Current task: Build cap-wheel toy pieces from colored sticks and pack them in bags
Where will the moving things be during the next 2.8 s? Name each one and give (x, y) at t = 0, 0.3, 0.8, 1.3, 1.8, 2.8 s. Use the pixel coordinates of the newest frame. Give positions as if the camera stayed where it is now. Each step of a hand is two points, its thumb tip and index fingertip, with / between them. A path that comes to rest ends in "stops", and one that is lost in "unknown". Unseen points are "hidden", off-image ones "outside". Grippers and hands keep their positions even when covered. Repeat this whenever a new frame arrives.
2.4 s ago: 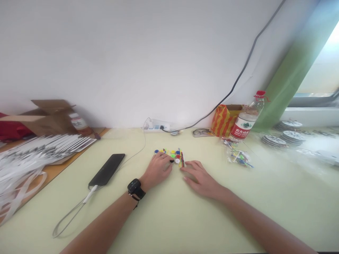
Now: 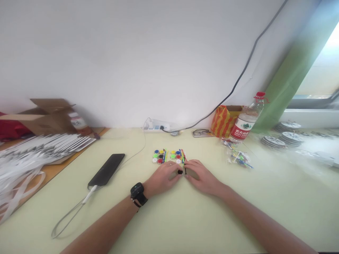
black plastic cap wheel: (180, 172) (181, 172) (180, 173) (180, 170) (170, 178) (173, 168)
black plastic stick: (185, 169) (186, 169) (185, 168) (188, 163) (190, 164) (187, 160)
right hand: (188, 177)/(182, 169) (188, 177)/(182, 169) (189, 176)/(182, 167) (192, 171)/(186, 165) (194, 168)/(190, 167) (193, 163)/(192, 164)

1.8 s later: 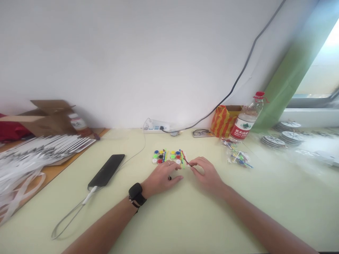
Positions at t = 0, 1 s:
black plastic cap wheel: (169, 178) (173, 169)
left hand: (181, 178)/(182, 172) (179, 170)/(179, 169)

